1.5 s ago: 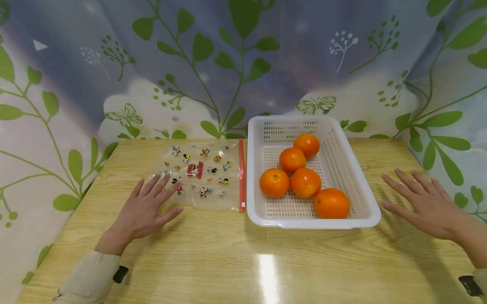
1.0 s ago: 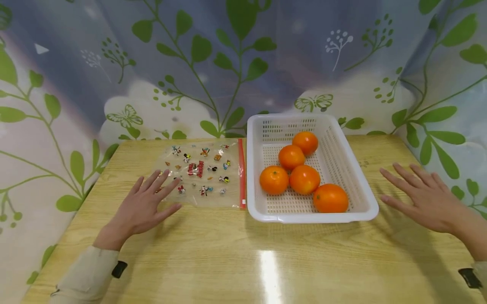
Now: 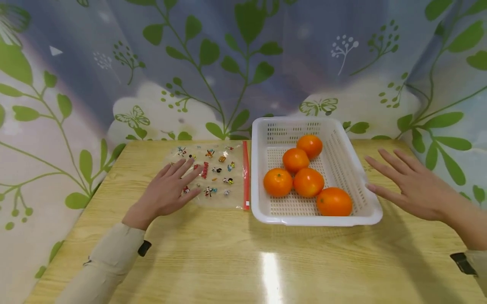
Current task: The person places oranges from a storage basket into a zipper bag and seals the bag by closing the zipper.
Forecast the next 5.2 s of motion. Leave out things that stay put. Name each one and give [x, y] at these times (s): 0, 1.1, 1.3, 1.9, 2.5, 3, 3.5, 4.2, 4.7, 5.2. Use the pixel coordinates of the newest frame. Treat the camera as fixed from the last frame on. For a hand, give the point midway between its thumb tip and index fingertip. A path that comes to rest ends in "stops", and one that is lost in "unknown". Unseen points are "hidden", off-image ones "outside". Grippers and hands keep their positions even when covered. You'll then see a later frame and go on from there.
clear cartoon-printed bag with red zipper: [202, 173] [202, 173] [202, 173] [202, 173] [202, 172] [203, 172] [198, 170] [213, 157] [209, 152] [203, 149]
left hand: [204, 177] [238, 159] [243, 159] [251, 165] [247, 176] [244, 174] [235, 159] [230, 132] [217, 122] [211, 118]
right hand: [364, 172] [319, 151] unknown

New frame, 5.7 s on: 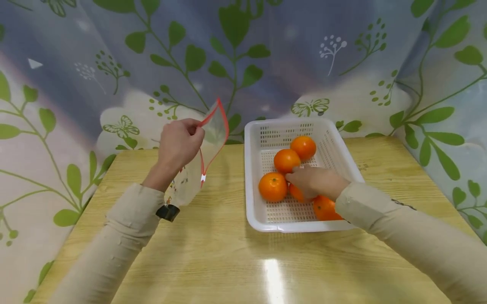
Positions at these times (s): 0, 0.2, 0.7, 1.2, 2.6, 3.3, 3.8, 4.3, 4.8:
clear cartoon-printed bag with red zipper: [193, 163] [193, 163] [193, 165] [196, 166] [204, 163] [205, 165] stops
orange: [302, 187] [302, 188] [302, 188] [303, 163] [233, 143] [234, 147] [233, 150] [230, 157] [228, 159]
right hand: [294, 186] [295, 187] [295, 186] [293, 163] [231, 142] [232, 144] [230, 148] [229, 154] [227, 155]

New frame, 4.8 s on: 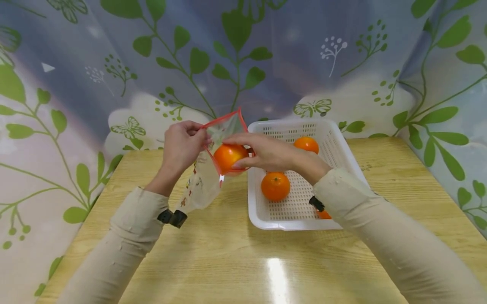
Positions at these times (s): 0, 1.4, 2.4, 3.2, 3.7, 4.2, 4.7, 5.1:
orange: [230, 158] [192, 180] stops
orange: [326, 214] [326, 214] [330, 206] [332, 206] [331, 206] [315, 182] [267, 139] [241, 134]
right hand: [230, 154] [263, 153] [316, 206] [317, 206] [318, 206] [305, 182] [265, 141] [242, 133]

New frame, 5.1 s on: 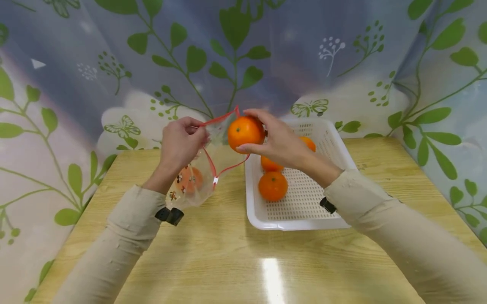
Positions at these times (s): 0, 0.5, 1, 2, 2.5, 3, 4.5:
orange: [246, 134] [237, 141] [230, 146] [230, 163] [215, 180] stops
right hand: [241, 133] [231, 140] [225, 143] [224, 152] [251, 144] [272, 152] [268, 183]

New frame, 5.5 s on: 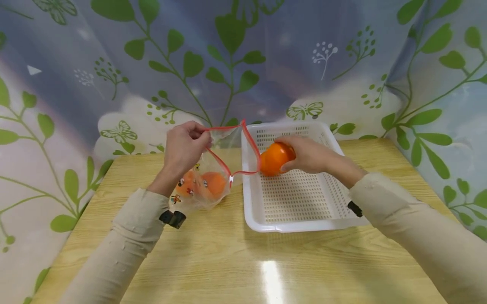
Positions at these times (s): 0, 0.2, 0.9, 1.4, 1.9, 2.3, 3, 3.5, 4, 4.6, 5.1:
orange: [279, 157] [278, 144] [240, 143] [236, 141] [232, 142] [225, 164] stops
orange: [268, 165] [268, 165] [268, 165] [268, 165] [268, 165] [268, 165] [268, 165] [264, 162] [262, 162] [268, 153] [241, 122]
left hand: [211, 136] [211, 135] [210, 134] [213, 133] [212, 132] [208, 130] [208, 130] [208, 132] [209, 133] [206, 130] [200, 123]
right hand: [277, 156] [275, 143] [242, 144] [237, 141] [235, 141] [251, 141] [268, 156] [261, 164] [260, 162] [269, 154] [258, 136]

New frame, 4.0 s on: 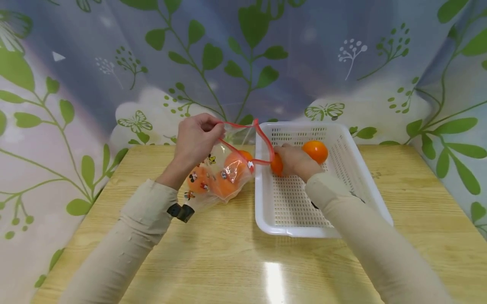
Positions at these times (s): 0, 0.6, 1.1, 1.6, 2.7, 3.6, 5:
orange: [224, 185] [223, 186] [223, 185] [224, 191] [222, 192] stops
orange: [239, 164] [239, 164] [241, 164] [241, 171] [244, 177] stops
orange: [281, 163] [289, 155] [277, 126] [265, 144] [244, 148] [233, 150] [227, 167]
orange: [315, 152] [315, 152] [315, 152] [315, 152] [315, 152] [315, 153] [305, 142]
left hand: [226, 129] [223, 126] [217, 119] [221, 123] stops
right hand: [274, 161] [284, 154] [276, 135] [263, 148] [253, 151] [303, 142] [299, 139]

